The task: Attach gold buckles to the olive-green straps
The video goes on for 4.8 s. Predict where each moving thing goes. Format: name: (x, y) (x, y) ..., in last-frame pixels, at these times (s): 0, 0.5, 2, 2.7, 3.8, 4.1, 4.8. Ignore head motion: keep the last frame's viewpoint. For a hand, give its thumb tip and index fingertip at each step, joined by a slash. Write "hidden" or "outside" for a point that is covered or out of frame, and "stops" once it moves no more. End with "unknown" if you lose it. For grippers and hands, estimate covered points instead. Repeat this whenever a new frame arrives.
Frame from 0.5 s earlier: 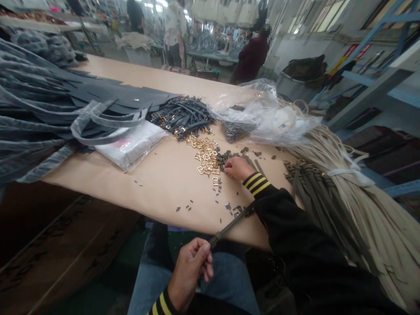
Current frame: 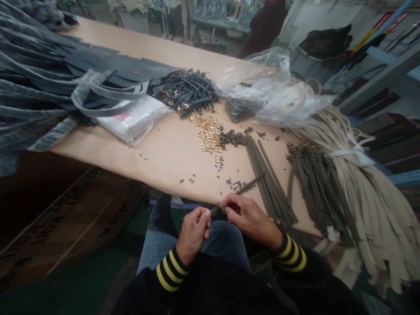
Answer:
olive-green strap: (236, 194) (243, 202) (238, 199) (249, 205) (227, 233) (224, 244) (243, 249)
gold buckle: (216, 211) (220, 217) (220, 221) (215, 219) (210, 232) (209, 243) (209, 246)
small olive keeper loop: (224, 209) (224, 220) (222, 224) hidden hidden hidden hidden
left hand: (212, 211)/(209, 223) (217, 217)/(216, 226) (216, 217)/(217, 218) (221, 225)/(223, 216) (219, 236)/(220, 237) (221, 245)/(225, 243) (220, 243)/(219, 255)
right hand: (229, 209)/(222, 210) (225, 217)/(223, 218) (225, 222)/(222, 223) (227, 217)/(226, 218) (236, 231)/(234, 233) (230, 243)/(227, 242) (236, 253)/(243, 251)

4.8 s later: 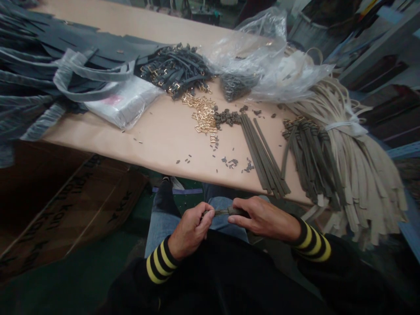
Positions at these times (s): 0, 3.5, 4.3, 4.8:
olive-green strap: (235, 212) (351, 168) stops
olive-green strap: (266, 148) (200, 205) (230, 206) (223, 200)
left hand: (215, 211)/(215, 221) (199, 182)/(204, 191) (185, 180)/(185, 187) (195, 188)/(200, 187)
right hand: (230, 219)/(236, 218) (204, 206)/(201, 205) (232, 205)/(223, 210) (226, 206)/(236, 218)

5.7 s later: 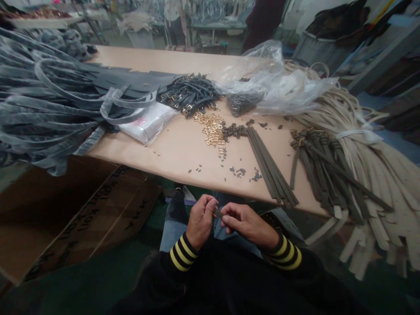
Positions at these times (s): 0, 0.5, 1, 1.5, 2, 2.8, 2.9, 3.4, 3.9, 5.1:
olive-green strap: (223, 219) (223, 214) (223, 209) (220, 210) (222, 210) (224, 218) (231, 225) (242, 171) (241, 169) (229, 192)
small olive keeper loop: hidden hidden hidden hidden hidden hidden hidden hidden (230, 130) (220, 189)
left hand: (216, 200)/(217, 206) (217, 207)/(218, 211) (221, 214)/(225, 213) (217, 211)/(216, 216) (214, 204)/(214, 203) (212, 202)/(214, 204) (215, 204)/(217, 206) (220, 160)/(223, 160) (227, 137)/(227, 141) (222, 187)/(223, 187)
right hand: (221, 218)/(222, 219) (221, 214)/(223, 216) (222, 214)/(222, 214) (221, 213)/(222, 211) (223, 212)/(225, 209) (221, 216)/(220, 213) (220, 215)/(220, 216) (239, 168)/(238, 175) (240, 168)/(236, 173) (231, 194)/(232, 201)

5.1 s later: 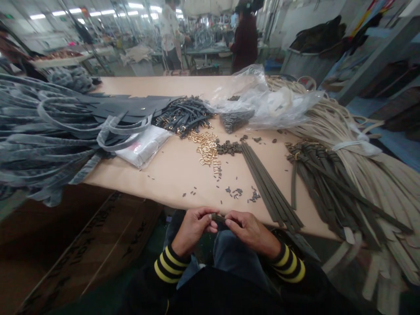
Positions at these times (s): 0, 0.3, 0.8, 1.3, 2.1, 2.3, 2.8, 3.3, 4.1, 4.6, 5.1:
olive-green strap: (224, 220) (225, 225) (218, 219) (235, 194) (241, 188) (244, 198) (238, 222) (236, 225) (237, 223) (235, 227) (238, 257)
small olive keeper loop: (215, 217) (219, 224) (227, 206) (233, 192) (241, 188) (243, 196) (238, 222) (236, 225) (237, 222) hidden hidden
gold buckle: hidden hidden hidden hidden (229, 165) (228, 201) (222, 225) (221, 229) (225, 234) (222, 241) (224, 249)
left hand: (217, 215)/(219, 214) (220, 224)/(225, 219) (220, 220)/(219, 227) (216, 178)/(218, 179) (232, 167)/(229, 171) (231, 201)/(230, 208) (217, 232)/(226, 216) (222, 233)/(229, 229) (226, 238)/(223, 239) (221, 237)/(218, 244) (221, 245)/(218, 250)
right hand: (227, 222)/(229, 230) (228, 225)/(231, 236) (220, 225)/(221, 230) (235, 196)/(235, 200) (239, 193)/(238, 196) (236, 200)/(236, 204) (228, 230)/(224, 229) (225, 229)/(225, 233) (226, 230)/(229, 235) (236, 227)/(233, 233) (239, 254)/(242, 266)

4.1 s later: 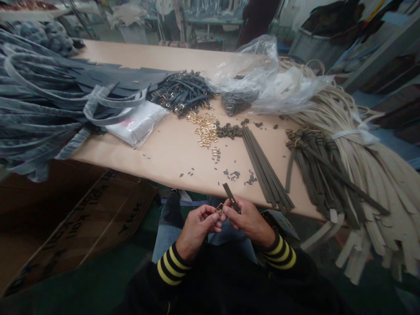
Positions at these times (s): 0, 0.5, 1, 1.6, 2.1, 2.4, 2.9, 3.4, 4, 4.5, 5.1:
olive-green strap: (234, 201) (230, 205) (232, 231) (233, 233) (228, 213) (229, 217) (230, 216) (229, 232) (222, 228) (223, 228) (224, 231)
gold buckle: (220, 211) (218, 217) (219, 224) (222, 227) (218, 218) (218, 224) (219, 227) (219, 226) (226, 236) stops
left hand: (222, 214)/(218, 216) (217, 213)/(213, 220) (217, 220)/(214, 226) (219, 223)/(217, 230) (221, 220)/(218, 228) (225, 225)/(222, 225) (220, 221)/(215, 224) (219, 221)/(214, 223) (228, 230)/(221, 229) (227, 232)/(223, 231) (221, 224)/(218, 225)
right hand: (222, 207)/(225, 212) (232, 205)/(229, 211) (234, 229)/(235, 239) (232, 229)/(235, 239) (220, 222)/(222, 226) (222, 224)/(227, 232) (231, 219)/(231, 227) (230, 231)/(231, 239) (227, 231)/(223, 224) (229, 235)/(227, 240) (228, 235)/(227, 237)

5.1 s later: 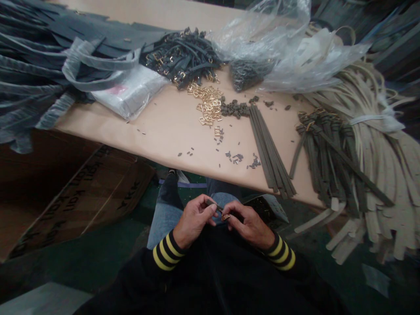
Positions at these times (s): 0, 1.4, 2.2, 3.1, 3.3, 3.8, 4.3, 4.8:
olive-green strap: (222, 213) (221, 213) (224, 219) (227, 220) (227, 219) (227, 216) (228, 218) (222, 224)
gold buckle: (225, 216) (223, 212) (228, 219) (224, 222) (222, 220) (220, 217) (219, 218) (218, 222)
left hand: (219, 206)/(216, 207) (219, 212)/(220, 210) (222, 220)/(225, 223) (224, 221)/(214, 218) (225, 220)/(214, 217) (221, 215)/(213, 217) (220, 217)/(219, 212) (222, 227)/(216, 219)
right hand: (226, 217)/(225, 218) (224, 210)/(228, 212) (224, 220)/(227, 224) (222, 220)/(223, 225) (221, 219)/(222, 224) (222, 219)/(222, 217) (219, 223)/(223, 222) (217, 226)/(222, 226)

